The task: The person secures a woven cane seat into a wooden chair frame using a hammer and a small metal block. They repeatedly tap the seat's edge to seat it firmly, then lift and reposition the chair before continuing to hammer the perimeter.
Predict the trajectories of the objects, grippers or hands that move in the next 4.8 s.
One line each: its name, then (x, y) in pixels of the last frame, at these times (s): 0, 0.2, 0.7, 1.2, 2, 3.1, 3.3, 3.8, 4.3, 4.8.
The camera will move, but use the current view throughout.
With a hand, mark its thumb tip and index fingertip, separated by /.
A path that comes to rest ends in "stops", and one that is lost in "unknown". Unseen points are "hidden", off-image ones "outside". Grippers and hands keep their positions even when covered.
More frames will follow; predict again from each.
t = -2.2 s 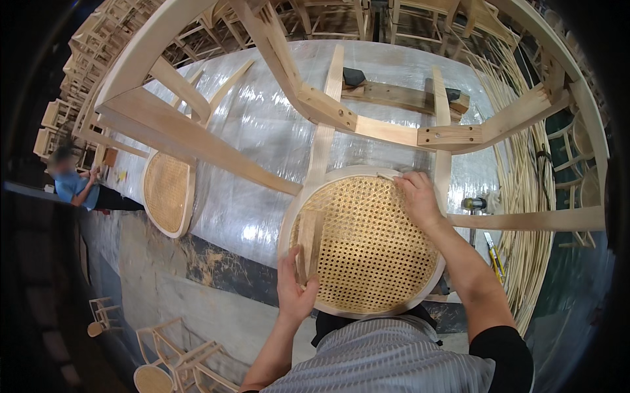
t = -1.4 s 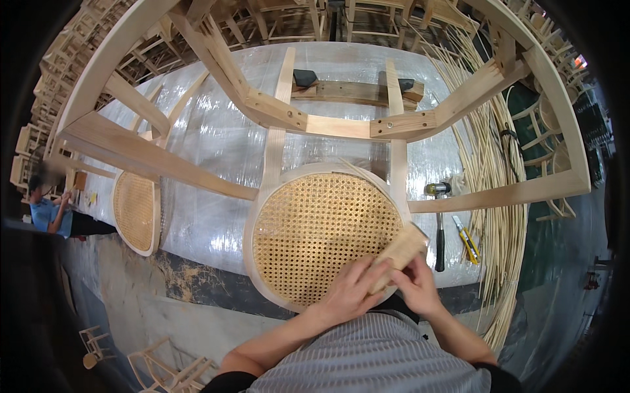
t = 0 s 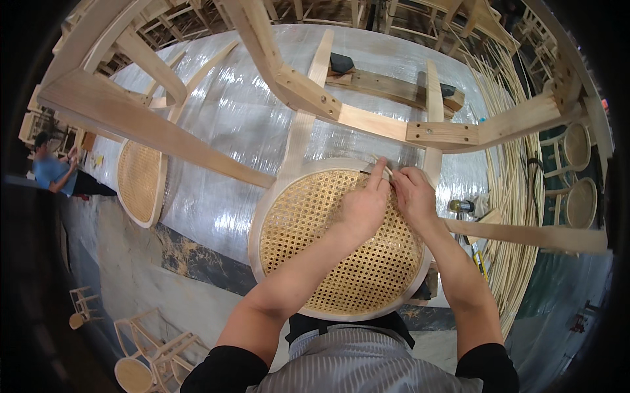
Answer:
yellow-faced mallet with black grip: (460, 218) (460, 218) (460, 218) (460, 218) (460, 218) (398, 205) (389, 203) (391, 201) (394, 197) (404, 190)
left hand: (374, 200)/(379, 184) (379, 205)/(379, 195) (379, 216)/(376, 206) (367, 215)/(368, 206) (376, 204)/(389, 179) (330, 166)/(339, 151) (334, 164)/(342, 151) (333, 164)/(342, 151) (331, 165)/(340, 151) (327, 170)/(342, 152)
right hand: (395, 182)/(394, 171) (398, 185)/(397, 178) (398, 191)/(394, 181) (402, 189)/(390, 176) (404, 223)/(403, 204) (406, 247)/(407, 235) (399, 244)/(401, 230) (395, 241)/(398, 226) (402, 239)/(405, 220) (412, 235)/(415, 216)

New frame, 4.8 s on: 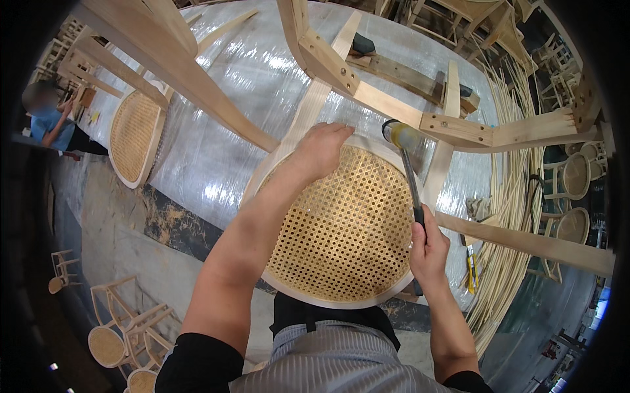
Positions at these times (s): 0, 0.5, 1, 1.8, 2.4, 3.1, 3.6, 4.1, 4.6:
yellow-faced mallet with black grip: (411, 177) (403, 179) (429, 216) (409, 211) (428, 199) (420, 177) (428, 180) stops
left hand: (333, 144)/(352, 128) (335, 139)/(350, 125) (389, 181)/(408, 171) (355, 153)/(370, 141) (359, 157)/(376, 147) (389, 175)/(402, 171) (394, 179)/(407, 172) (394, 179)/(407, 175) (390, 191)/(407, 176)
right hand: (415, 222)/(421, 203) (415, 224)/(415, 208) (417, 253)/(418, 242) (402, 251)/(408, 240) (414, 240)/(424, 224) (434, 199)/(435, 193) (402, 192)/(409, 178) (397, 200)/(408, 180) (397, 202)/(407, 181)

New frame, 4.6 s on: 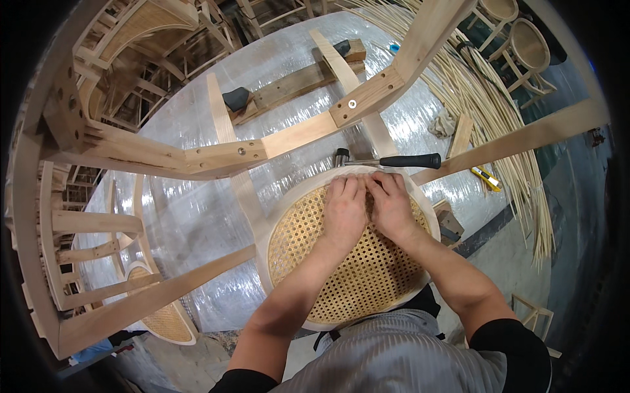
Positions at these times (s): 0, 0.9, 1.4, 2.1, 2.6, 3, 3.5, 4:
yellow-faced mallet with black grip: (381, 162) (411, 207) (422, 208) (402, 195) (387, 190) (376, 188) (371, 199) (377, 195)
left hand: (361, 196)/(363, 173) (359, 199)/(364, 174) (357, 200)/(363, 172) (344, 190)/(342, 149) (330, 177)/(319, 139) (318, 171)/(316, 173) (309, 167)/(317, 160) (299, 169)/(306, 157)
right hand: (375, 198)/(367, 177) (428, 240)/(427, 231) (436, 236)/(435, 223) (423, 230)/(421, 215) (412, 223)/(410, 209) (403, 223)/(401, 207) (397, 226)/(393, 210) (403, 223)/(399, 206)

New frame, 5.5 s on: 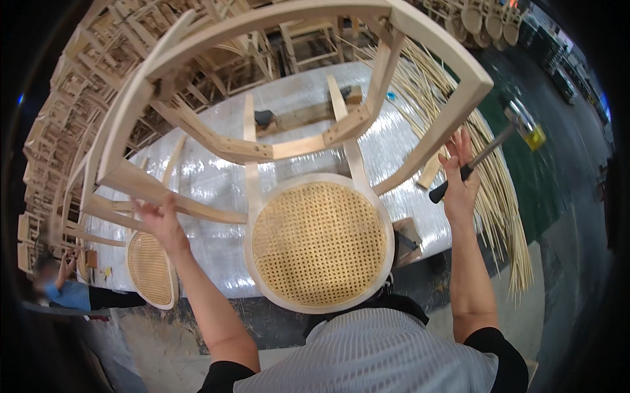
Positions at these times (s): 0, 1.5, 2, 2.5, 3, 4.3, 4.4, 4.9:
wooden chair with round woven cane panel: (319, 243) (331, 237) stops
yellow-faced mallet with black grip: (489, 149) (491, 103) (506, 219) (461, 302) (462, 260) (380, 249) (381, 248) (358, 152)
small wooden tapping block: (430, 171) (430, 171) (430, 171) (423, 167) (415, 190) (311, 167) (312, 166) (314, 163)
left hand: (163, 191)/(150, 188) (165, 173)/(170, 179) (364, 217)/(361, 201) (429, 175)/(419, 154) (421, 208)/(413, 178) (315, 168)/(313, 154) stops
right hand: (453, 153)/(459, 132) (448, 100)/(445, 91) (482, 226)/(483, 219) (450, 315)/(448, 317) (452, 274)/(452, 272) (386, 271)/(381, 266) (387, 270)/(382, 264) (364, 197)/(359, 174)

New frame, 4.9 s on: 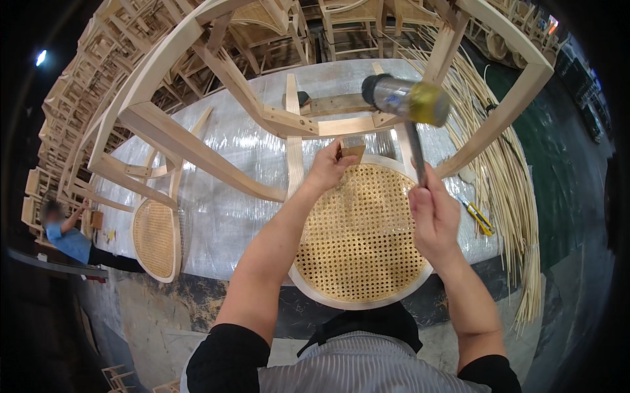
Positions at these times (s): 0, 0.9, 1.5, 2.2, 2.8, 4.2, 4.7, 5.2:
yellow-faced mallet with black grip: (413, 142) (418, 127) (401, 163) (407, 163) (418, 160) (425, 170) (429, 158) (439, 185)
small wooden tapping block: (351, 150) (359, 155) (368, 154) (374, 154) (383, 154) (393, 166) (391, 168) (401, 181)
left hand: (355, 157)/(354, 141) (366, 160)/(367, 147) (372, 159)/(373, 150) (379, 161)/(380, 150) (389, 162)/(390, 151) (411, 174)/(402, 154) (409, 171)/(398, 157) (419, 183)/(409, 166)
right hand: (413, 191)/(411, 166) (432, 183)/(431, 150) (423, 190)/(418, 169) (427, 192)/(422, 170) (440, 194)/(436, 174) (452, 196)/(446, 174) (463, 188)/(454, 168) (471, 202)/(460, 182)

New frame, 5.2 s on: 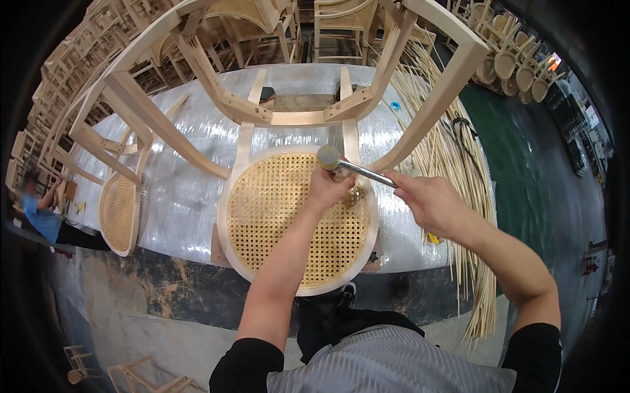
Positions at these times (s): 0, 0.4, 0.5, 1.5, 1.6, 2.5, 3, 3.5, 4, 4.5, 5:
yellow-faced mallet with black grip: (363, 172) (356, 165) (367, 181) (372, 190) (382, 199) (391, 210) (377, 237) (382, 261) (353, 258) (358, 263) (353, 287)
small wooden tapping block: (340, 173) (337, 172) (341, 179) (347, 186) (351, 191) (353, 192) (365, 204) (362, 215) (354, 221) (351, 232) (347, 247)
left hand: (356, 175)/(346, 158) (356, 181)/(347, 162) (358, 182)/(347, 161) (363, 196)/(355, 175) (365, 199)/(357, 178) (364, 208)/(366, 185) (373, 224)/(378, 195) (368, 237)/(374, 211) (365, 239)/(372, 215) (357, 254)/(368, 232) (353, 265)/(367, 244)
right hand: (399, 193)/(388, 172) (395, 194)/(385, 172) (398, 200)/(387, 181) (411, 222)/(401, 199) (416, 221)/(406, 201) (418, 241)/(413, 223) (391, 274)/(393, 253) (380, 296)/(385, 275) (368, 302)/(375, 281) (367, 311)/(373, 292) (361, 325)/(369, 307)

